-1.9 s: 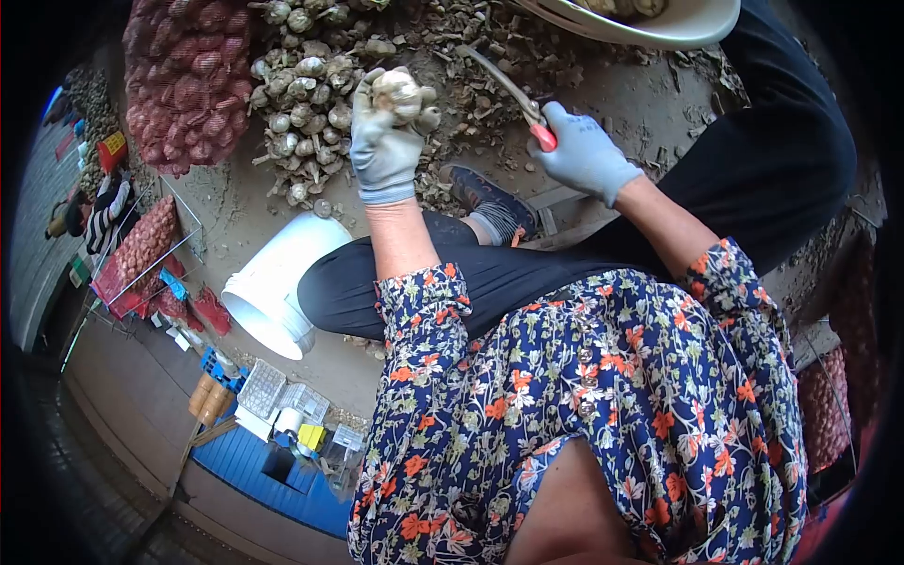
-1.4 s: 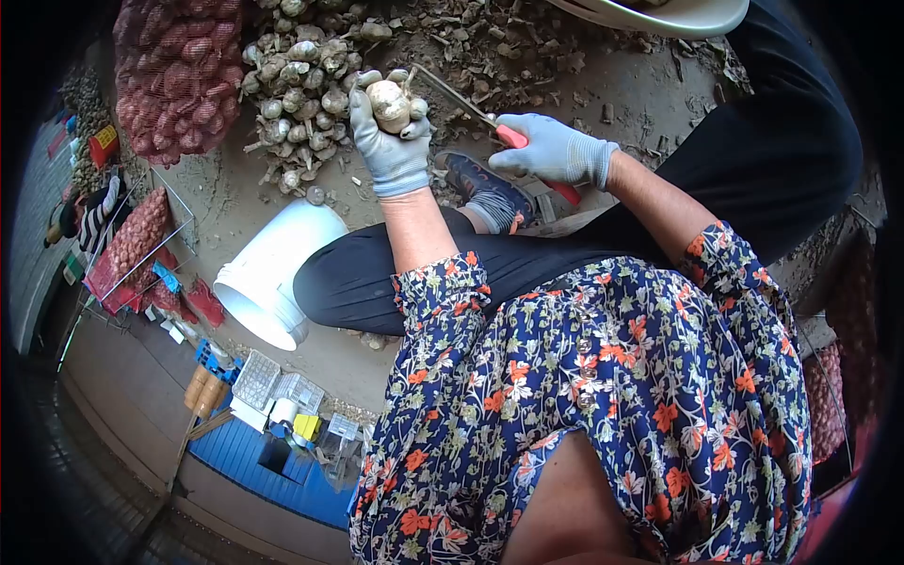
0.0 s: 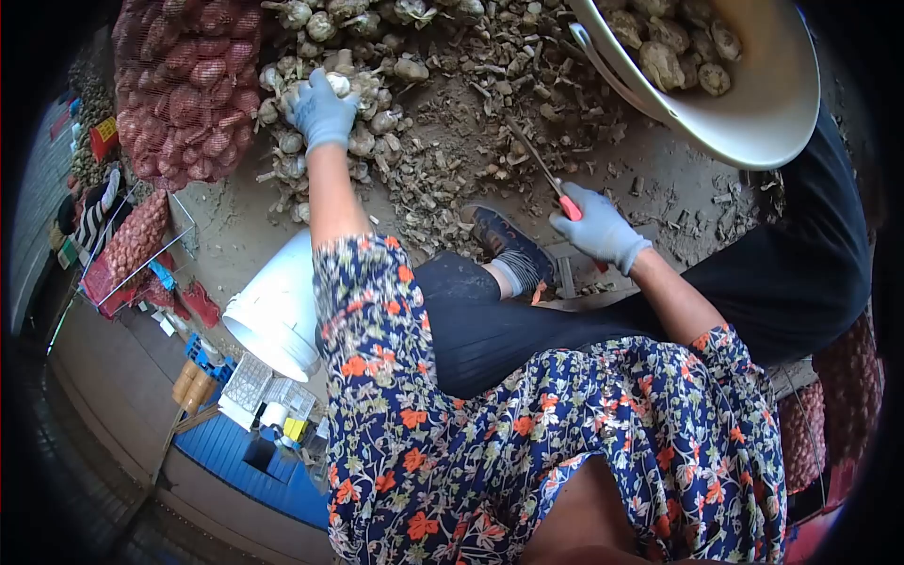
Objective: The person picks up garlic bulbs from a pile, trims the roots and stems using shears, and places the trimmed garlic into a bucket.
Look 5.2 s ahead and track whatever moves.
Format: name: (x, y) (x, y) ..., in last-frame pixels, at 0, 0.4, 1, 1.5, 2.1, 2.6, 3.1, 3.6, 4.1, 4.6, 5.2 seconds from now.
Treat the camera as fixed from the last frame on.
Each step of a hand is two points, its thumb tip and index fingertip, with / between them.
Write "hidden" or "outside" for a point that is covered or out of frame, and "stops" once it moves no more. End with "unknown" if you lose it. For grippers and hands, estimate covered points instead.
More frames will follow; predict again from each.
red-handled shears: (555, 188) (528, 158) (554, 139) (542, 160) (540, 171) (556, 177) (554, 185) (557, 188) (572, 179) (561, 193) (537, 155)
garlic bulb: (335, 86) (427, 112) (493, 138) (536, 174) (520, 170) (457, 155) (465, 160) (475, 165) (675, 58) (701, 81) (701, 81)
left hand: (353, 95)/(321, 73) (446, 138)/(426, 91) (518, 164)/(501, 132) (454, 175)/(425, 147) (451, 187)/(443, 160) (480, 183)/(449, 148) (503, 203)/(475, 153) (502, 195)/(479, 155) (696, 118)/(708, 45) (382, 77)/(351, 76) (453, 141)/(402, 82)
right hand: (554, 219)/(563, 208) (524, 198)/(532, 163) (538, 171)/(531, 174) (543, 168)/(527, 180) (522, 163)/(513, 182) (553, 211)/(558, 182) (568, 207)/(571, 168) (566, 218)/(582, 196) (570, 204)/(586, 190) (558, 216)/(577, 210) (548, 185)/(561, 154)

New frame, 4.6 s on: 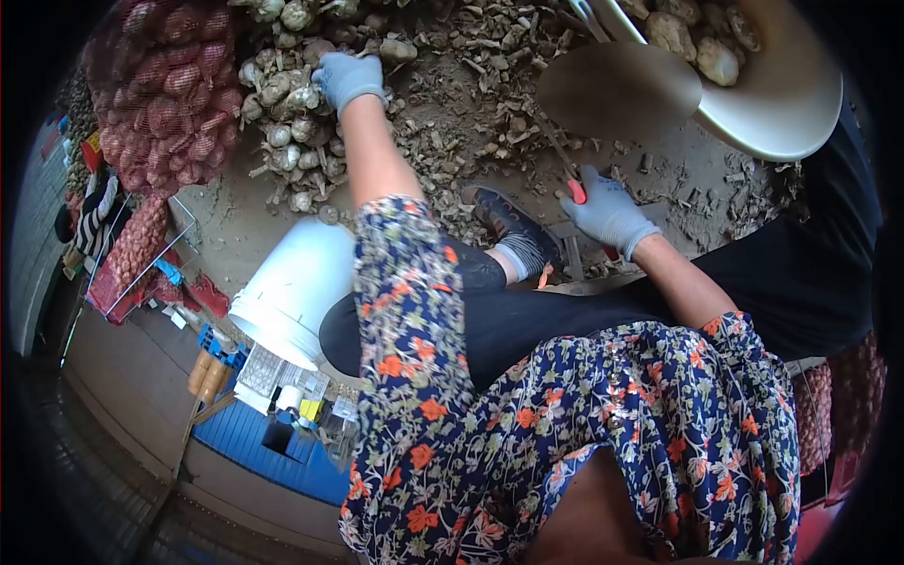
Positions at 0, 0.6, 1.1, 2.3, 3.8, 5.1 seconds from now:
red-handled shears: (568, 172) (541, 136) (553, 151) (553, 163) (585, 149) (563, 163)
garlic bulb: hidden (409, 89) (435, 118) (477, 153) (749, 20) hidden
left hand: (372, 59)/(339, 61) (450, 128)/(390, 67) (489, 175)/(444, 105) (512, 207)/(503, 152) (402, 36)/(366, 29) (501, 149)/(459, 88)
right hand: (565, 197)/(585, 190) (554, 168)/(567, 135) (571, 180)/(574, 134) (568, 185)/(562, 146) (568, 183)/(583, 176) (556, 201)/(575, 170)

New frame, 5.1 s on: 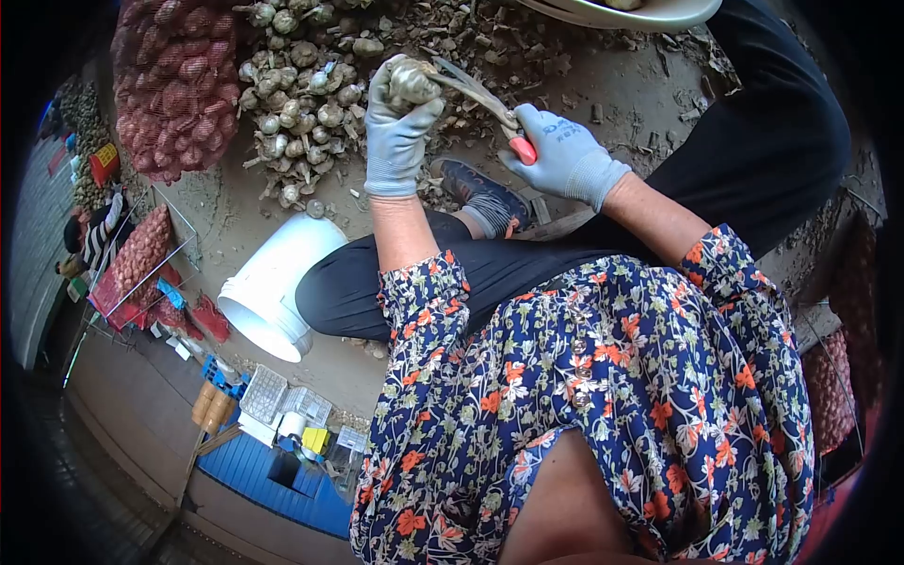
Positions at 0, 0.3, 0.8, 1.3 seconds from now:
red-handled shears: (508, 121) (508, 113) (509, 118) (531, 121)
garlic bulb: (412, 81) (424, 93) (439, 107) outside
left hand: (439, 103)/(401, 58) (456, 114)/(431, 76) (460, 120)/(451, 91) (383, 20)/(363, 18)
right hand: (505, 156)/(524, 129) (518, 143)/(529, 108) (531, 153)/(537, 124) (532, 140)/(552, 133)

